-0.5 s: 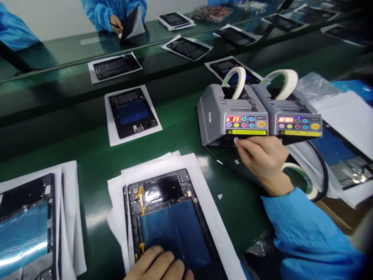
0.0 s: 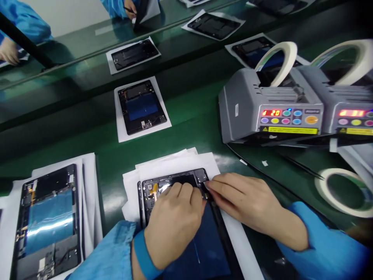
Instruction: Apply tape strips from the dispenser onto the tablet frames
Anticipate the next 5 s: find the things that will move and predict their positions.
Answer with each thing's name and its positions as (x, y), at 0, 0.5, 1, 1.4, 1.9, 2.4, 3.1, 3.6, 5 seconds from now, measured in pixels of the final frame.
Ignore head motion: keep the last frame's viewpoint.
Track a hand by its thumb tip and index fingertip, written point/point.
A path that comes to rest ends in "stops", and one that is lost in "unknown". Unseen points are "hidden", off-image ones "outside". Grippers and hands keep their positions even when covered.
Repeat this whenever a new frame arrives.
long white tape strip: (333, 145) (333, 145) (333, 145) (333, 145) (333, 145) (333, 145) (341, 138) hidden (145, 193)
left hand: (201, 200)/(197, 202) (201, 195)/(203, 200) (200, 192)/(202, 200) (199, 193)/(200, 203) (200, 193)/(199, 204) (199, 191)/(199, 199) (194, 200)/(205, 183) (154, 224)/(152, 200) (157, 225)/(153, 198)
right hand: (215, 191)/(209, 188) (215, 187)/(209, 185) (214, 187)/(207, 187) (216, 192)/(206, 188) (215, 192)/(205, 188) (218, 208)/(205, 188) (338, 145)/(346, 136) unknown

